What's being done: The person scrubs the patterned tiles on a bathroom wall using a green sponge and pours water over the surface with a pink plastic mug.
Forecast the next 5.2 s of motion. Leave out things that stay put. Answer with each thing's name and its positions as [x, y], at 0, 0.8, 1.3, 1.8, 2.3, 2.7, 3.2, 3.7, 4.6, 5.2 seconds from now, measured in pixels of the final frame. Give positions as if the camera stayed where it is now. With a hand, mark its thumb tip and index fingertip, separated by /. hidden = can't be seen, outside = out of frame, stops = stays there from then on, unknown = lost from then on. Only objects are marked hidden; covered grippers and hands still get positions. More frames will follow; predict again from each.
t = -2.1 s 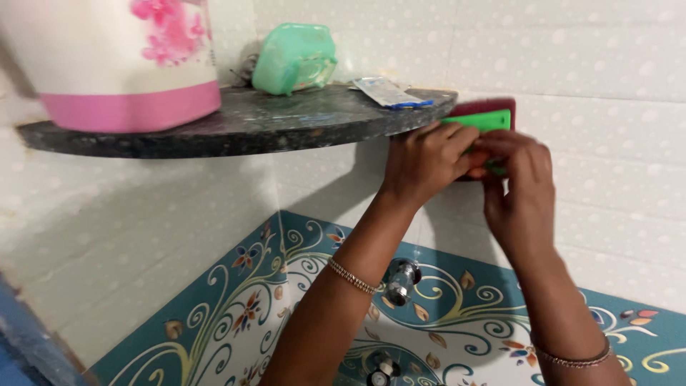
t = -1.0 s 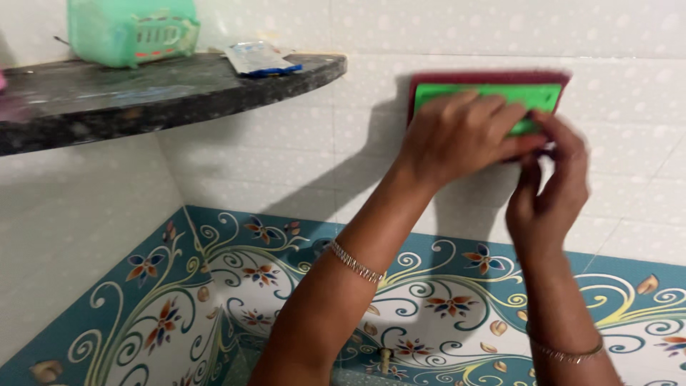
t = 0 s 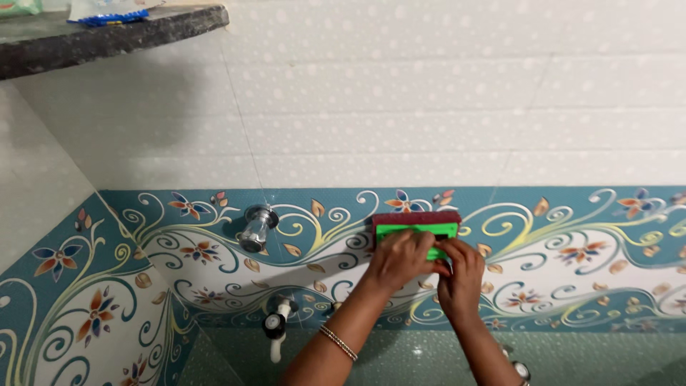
green scrubber with maroon pad: [416, 236] outside [538, 124] outside outside outside outside outside outside [298, 135]
left hand: [450, 271]/[426, 245] [555, 23]/outside [518, 144]/[532, 130] unknown
right hand: [443, 261]/[443, 243] [603, 12]/outside [545, 152]/[556, 131] unknown

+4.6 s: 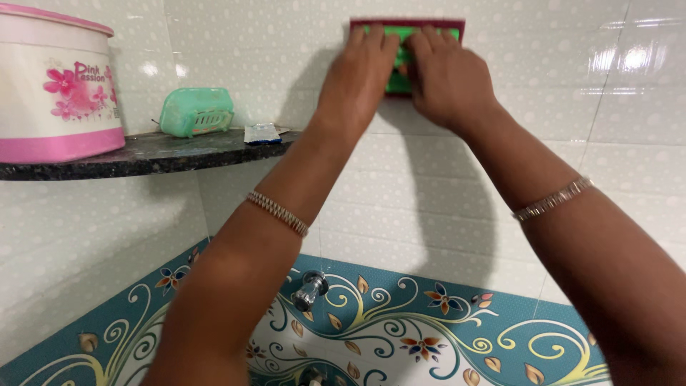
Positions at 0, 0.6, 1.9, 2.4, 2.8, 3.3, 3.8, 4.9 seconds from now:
green scrubber with maroon pad: [405, 56] [344, 233] [485, 260] [564, 232] outside [535, 312] outside outside
left hand: [375, 62]/[385, 46] [327, 255]/[333, 234] [462, 281]/[481, 260] [546, 255]/[566, 235] outside [515, 335]/[532, 324] outside outside
right hand: [408, 73]/[413, 54] [352, 258]/[349, 239] [498, 290]/[490, 265] [586, 273]/[578, 236] outside [537, 345]/[537, 325] outside outside

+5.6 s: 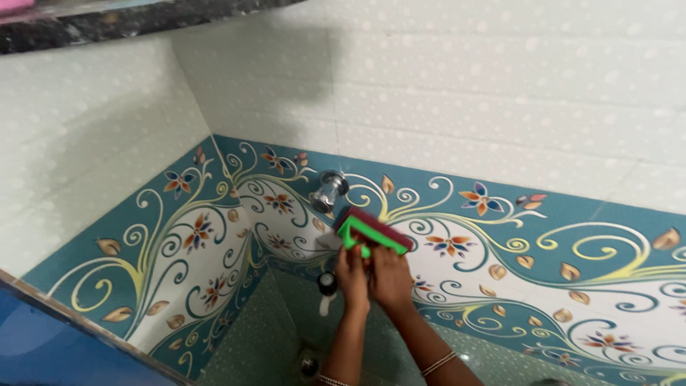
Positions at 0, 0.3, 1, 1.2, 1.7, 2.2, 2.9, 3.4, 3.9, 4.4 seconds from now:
green scrubber with maroon pad: [373, 235] [374, 244] [318, 198] [321, 211] [401, 272] [391, 260] [430, 288] [574, 223] [495, 306] [612, 305]
left hand: [357, 248]/[357, 239] [358, 252]/[363, 249] [298, 207]/[302, 203] [301, 223]/[307, 220] [390, 277]/[391, 279] [375, 271]/[378, 269] [415, 295]/[414, 294] [552, 240]/[547, 242] [476, 317]/[476, 314] [593, 321]/[595, 322]
right hand: [369, 264]/[371, 251] [371, 270]/[371, 257] [317, 224]/[319, 207] [322, 241]/[320, 223] [404, 299]/[401, 282] [387, 287]/[386, 270] [428, 317]/[425, 300] [585, 258]/[592, 235] [501, 333]/[502, 316] [623, 340]/[633, 318]

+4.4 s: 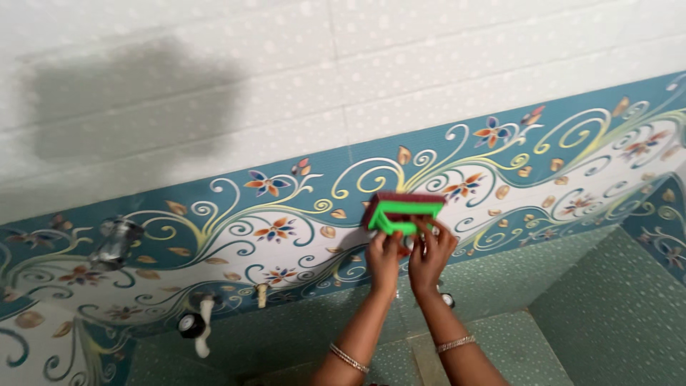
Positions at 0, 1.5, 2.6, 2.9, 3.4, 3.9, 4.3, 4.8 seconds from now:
green scrubber with maroon pad: [404, 213] [458, 165] [452, 195] [448, 225] [578, 175] [458, 245] [539, 189] [423, 266]
left hand: [399, 232]/[402, 231] [453, 187]/[455, 176] [458, 212]/[453, 214] [457, 239]/[450, 238] [540, 254]/[539, 228] [491, 283]/[482, 257] [504, 268]/[500, 242] [403, 289]/[394, 290]
right hand: [418, 237]/[415, 219] [478, 197]/[482, 183] [455, 227]/[457, 219] [452, 253]/[456, 243] [586, 193]/[580, 189] [468, 257]/[462, 249] [535, 205]/[542, 196] [424, 271]/[424, 267]

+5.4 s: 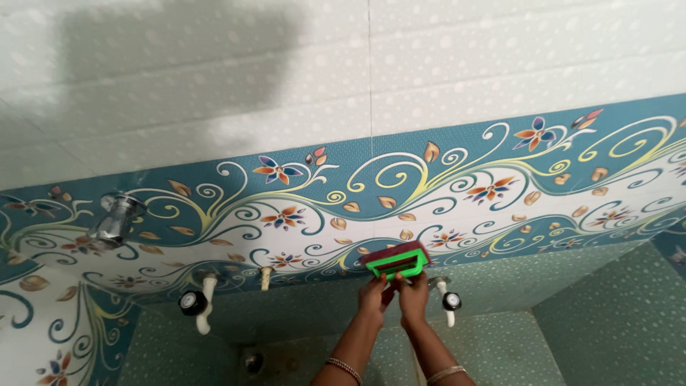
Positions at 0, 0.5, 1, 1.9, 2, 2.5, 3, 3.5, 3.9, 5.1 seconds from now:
green scrubber with maroon pad: [396, 262] [375, 228] [362, 271] [294, 265] [300, 271] [331, 267] [302, 244] [298, 285] [252, 285] [236, 276]
left hand: [385, 273]/[387, 269] [355, 247]/[362, 240] [349, 277]/[352, 280] [274, 274]/[281, 267] [281, 278]/[287, 274] [314, 275]/[324, 280] [278, 260]/[291, 253] [282, 289]/[290, 285] [232, 289]/[240, 286] [236, 293]/[224, 284]
right hand: [397, 274]/[406, 267] [378, 244]/[392, 230] [364, 281]/[370, 279] [296, 283]/[301, 280] [301, 287]/[304, 284] [333, 281]/[343, 269] [302, 261]/[312, 247] [296, 298]/[305, 292] [250, 298]/[255, 296] [236, 294]/[242, 299]

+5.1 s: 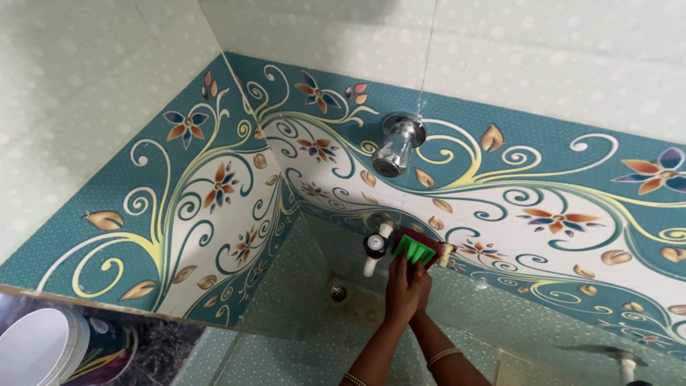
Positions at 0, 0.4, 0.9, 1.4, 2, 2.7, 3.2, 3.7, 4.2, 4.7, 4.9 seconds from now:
green scrubber with maroon pad: [416, 249] [415, 250] [442, 261] [389, 235] [493, 281] [385, 229] [400, 234] [381, 225] [428, 250] [439, 223] [432, 233]
left hand: [418, 269]/[403, 251] [411, 278]/[398, 258] [425, 277]/[409, 264] [386, 273]/[383, 269] [472, 295]/[468, 293] [384, 272]/[380, 266] [380, 251]/[381, 245] [362, 255]/[363, 248] [422, 263]/[409, 253] [436, 252]/[416, 233] [433, 248]/[410, 228]
right hand: [405, 265]/[405, 272] [416, 257]/[406, 256] [429, 278]/[426, 259] [382, 264]/[373, 245] [482, 300]/[474, 287] [384, 248]/[384, 237] [386, 246]/[388, 237] [372, 250]/[377, 241] [421, 258]/[413, 250] [435, 239]/[422, 237] [430, 249]/[420, 240]

